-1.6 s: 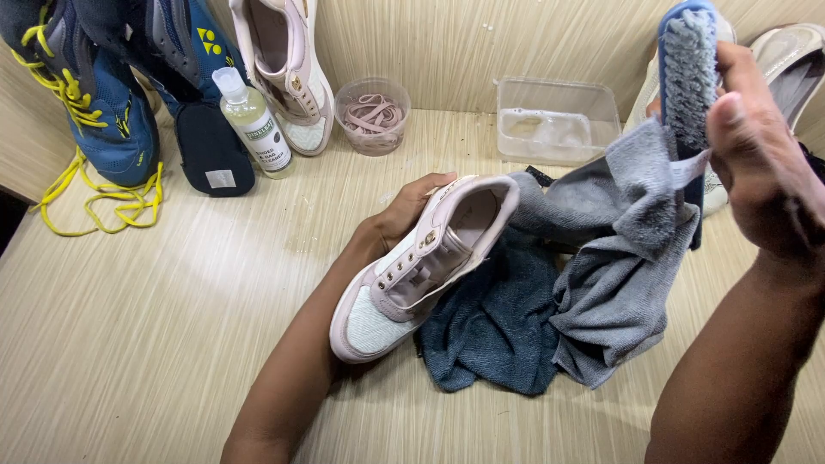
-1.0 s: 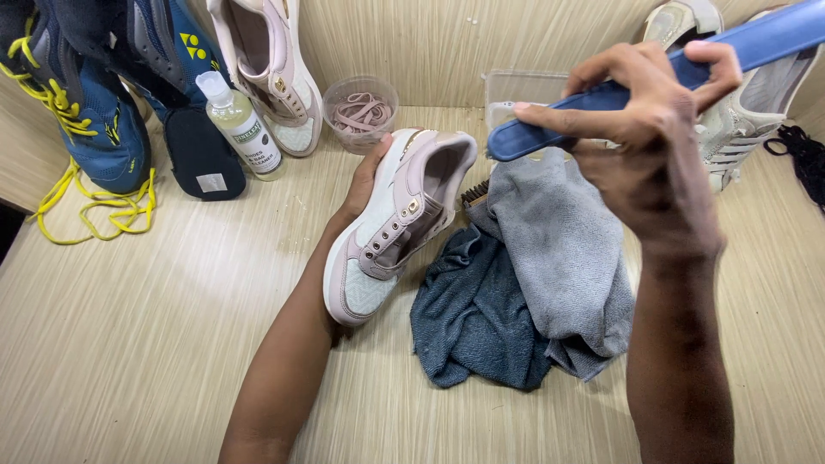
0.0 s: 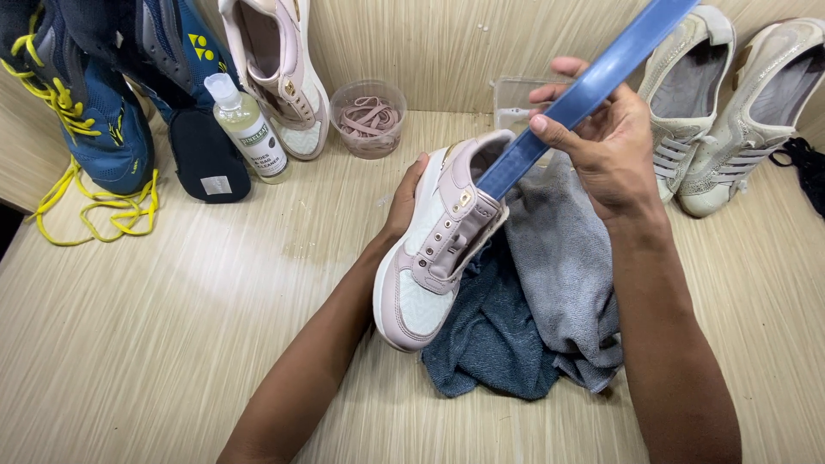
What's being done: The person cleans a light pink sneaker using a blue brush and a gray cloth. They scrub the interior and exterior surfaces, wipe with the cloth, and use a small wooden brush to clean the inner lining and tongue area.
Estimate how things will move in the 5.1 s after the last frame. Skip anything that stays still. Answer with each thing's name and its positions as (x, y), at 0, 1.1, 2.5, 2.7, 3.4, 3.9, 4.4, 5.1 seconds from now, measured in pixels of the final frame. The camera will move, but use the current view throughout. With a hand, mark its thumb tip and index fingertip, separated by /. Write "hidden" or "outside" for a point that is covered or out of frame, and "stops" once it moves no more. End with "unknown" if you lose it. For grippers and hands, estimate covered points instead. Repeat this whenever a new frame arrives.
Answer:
light pink and white sneaker: (441, 242) (462, 240) (456, 248) (456, 247) (452, 254) stops
long-handled blue brush: (586, 93) (626, 101) (621, 79) (638, 73) (657, 67) (633, 64) (637, 60) (585, 64)
left hand: (431, 152)/(479, 146) (436, 159)/(438, 161) (490, 152)/(504, 148) (489, 150)/(505, 149) (485, 146)/(501, 143) (479, 148)/(497, 143) (469, 142)/(492, 138) (473, 148)/(491, 139)
right hand: (532, 124)/(555, 65) (521, 158)/(547, 149) (553, 119)/(594, 96) (577, 96)/(623, 77) (563, 102)/(601, 82) (552, 130)/(582, 107) (544, 115)/(565, 94) (503, 150)/(517, 122)

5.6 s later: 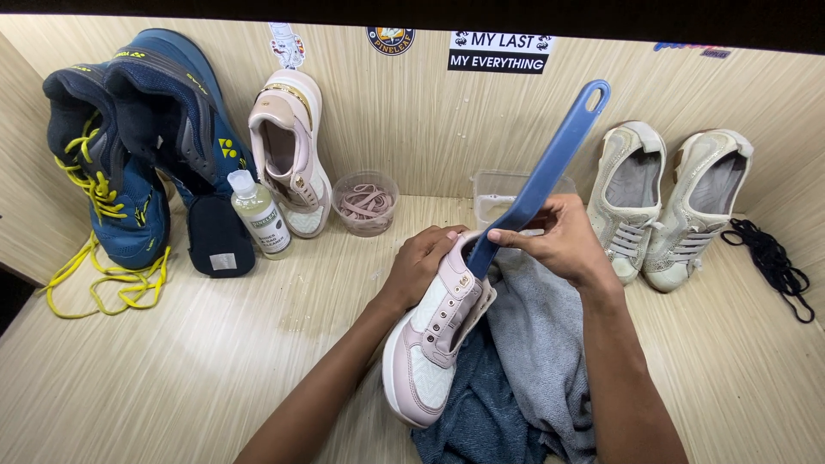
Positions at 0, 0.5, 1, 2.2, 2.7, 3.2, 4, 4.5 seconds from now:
long-handled blue brush: (544, 178) (557, 176) (563, 172) (562, 171) (554, 167) (542, 172) (558, 166) (525, 177)
right hand: (484, 238)/(495, 214) (498, 232)/(508, 213) (502, 224)/(515, 204) (495, 221)/(508, 206) (491, 220)/(502, 205) (484, 223)/(495, 210) (496, 214)/(510, 197) (479, 246)/(486, 225)

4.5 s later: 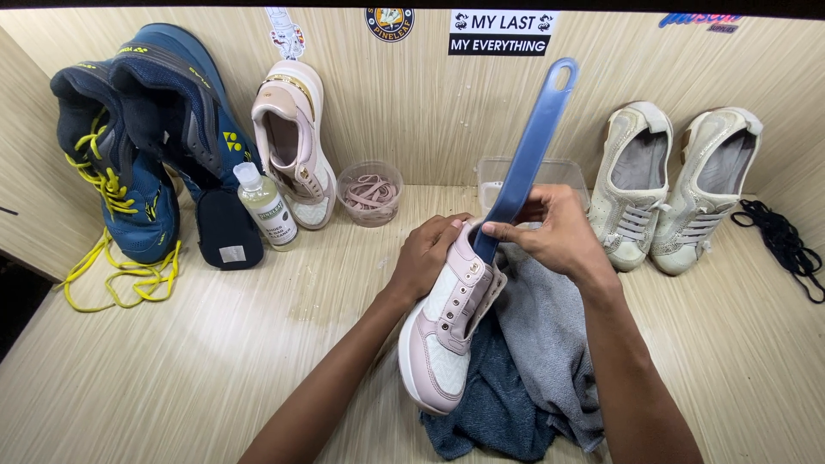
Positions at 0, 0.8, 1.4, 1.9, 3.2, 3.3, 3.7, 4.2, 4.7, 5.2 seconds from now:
long-handled blue brush: (528, 161) (547, 153) (539, 154) (544, 161) (547, 150) (537, 152) (534, 155) (557, 154) (563, 158) (610, 144)
right hand: (484, 231)/(490, 210) (487, 202)/(502, 190) (485, 209)/(499, 194) (494, 225)/(504, 206) (490, 197)/(507, 184) (483, 207)/(497, 194) (484, 223)/(496, 201) (497, 216)/(509, 198) (520, 208)/(527, 192) (553, 172)/(573, 162)

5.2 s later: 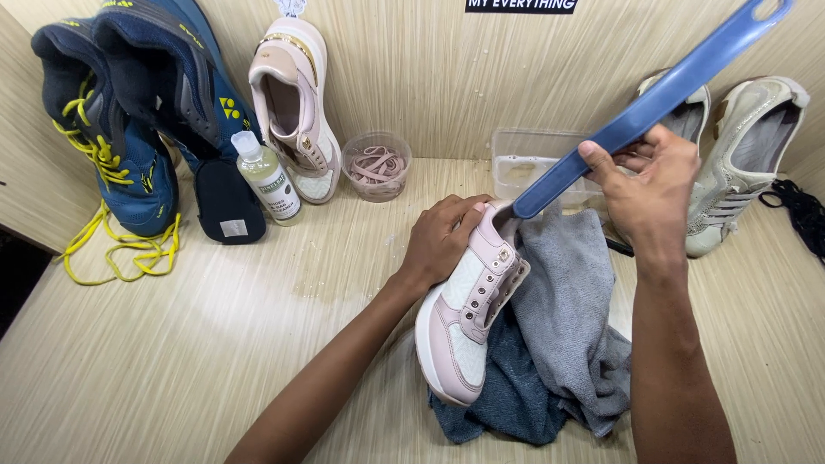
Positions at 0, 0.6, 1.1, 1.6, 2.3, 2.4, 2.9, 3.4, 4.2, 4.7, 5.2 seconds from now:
light pink and white sneaker: (469, 307) (435, 294) (435, 303) (433, 301) (425, 292) stops
long-handled blue brush: (644, 113) (578, 263) (617, 152) (589, 120) (534, 135) (535, 135) (476, 134) (487, 132) (519, 135) (515, 133) (512, 133)
gray cloth: (571, 316) (571, 316) (571, 316) (532, 289) (537, 303) stops
left hand: (479, 207)/(493, 202) (438, 206)/(469, 213) (435, 197)/(471, 214) (452, 232)/(446, 200) (448, 219)/(480, 202) (431, 202)/(465, 197) (428, 192)/(473, 192) (430, 194)/(475, 198) (434, 194)/(477, 202) (430, 197)/(474, 194) (433, 192)/(476, 189)
right hand: (577, 144)/(600, 134) (599, 281)/(592, 266) (602, 200)/(608, 187) (571, 125)/(592, 117) (503, 167)/(515, 150) (507, 154)/(529, 144) (453, 199)/(469, 176) (459, 210)/(473, 183) (491, 207)/(485, 174) (459, 201)/(473, 180) (468, 182)/(483, 154)

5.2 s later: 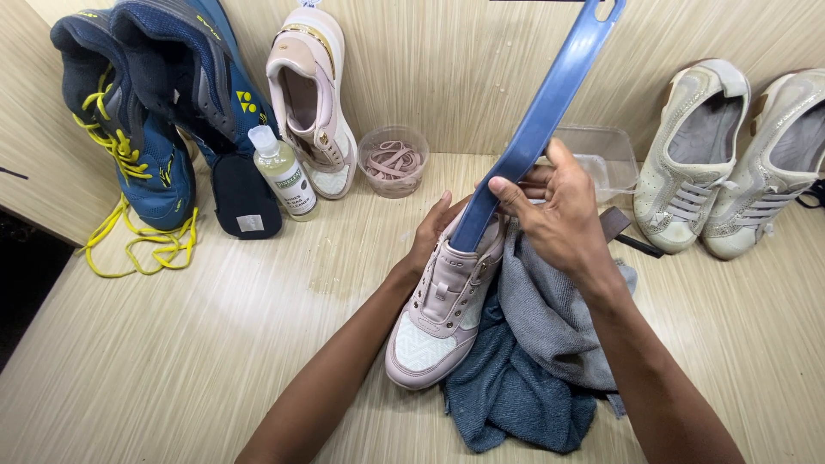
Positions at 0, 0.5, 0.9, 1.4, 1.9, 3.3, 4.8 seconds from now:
light pink and white sneaker: (442, 296) (443, 299) (436, 301) (419, 333) (455, 197) (424, 205) (425, 194)
long-handled blue brush: (536, 129) (551, 121) (551, 125) (543, 133) (610, 107) (642, 138) (665, 129)
left hand: (450, 189)/(494, 187) (449, 195)/(489, 195) (469, 191)/(500, 205) (467, 179)/(488, 245) (484, 226)/(479, 213) (452, 270)/(440, 270) (441, 261)/(434, 260)
right hand: (488, 180)/(504, 151) (511, 149)/(530, 115) (513, 152)/(531, 120) (490, 189)/(520, 152) (539, 162)/(568, 141) (563, 166)/(597, 146) (588, 155)/(624, 132)

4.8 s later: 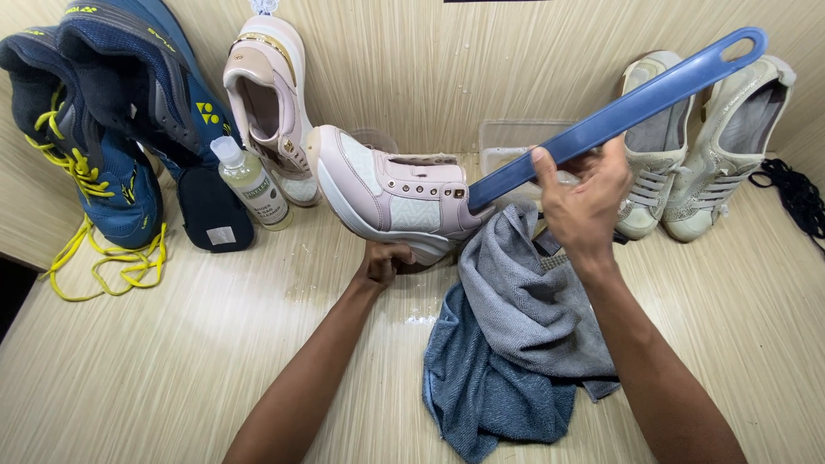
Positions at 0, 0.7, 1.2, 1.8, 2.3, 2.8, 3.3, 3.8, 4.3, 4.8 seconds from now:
light pink and white sneaker: (397, 196) (403, 194) (395, 194) (396, 192) (377, 183) (378, 185) (366, 182) (383, 183) (389, 184) (391, 181)
long-handled blue brush: (608, 122) (632, 111) (582, 134) (648, 102) (578, 267) (597, 289) stops
gray cloth: (531, 299) (531, 299) (531, 299) (531, 299) (531, 299) (533, 298) (451, 268) (463, 285) (463, 292) (458, 291)
left hand: (416, 261)/(409, 261) (405, 269)/(412, 234) (413, 266)/(416, 230) (407, 259)/(413, 236) (382, 239)/(374, 233) (367, 238)/(384, 198) (353, 191)/(380, 161) (369, 189)/(395, 164) (371, 181)/(398, 169) (375, 179)/(406, 168)
right hand: (544, 149)/(576, 126) (561, 138)/(596, 116) (518, 163)/(544, 141) (580, 140)/(620, 123) (594, 287)/(576, 266) (507, 276)/(511, 268) (431, 304)/(425, 234) (447, 274)/(439, 238) (450, 279)/(451, 254) (451, 283)/(448, 263)

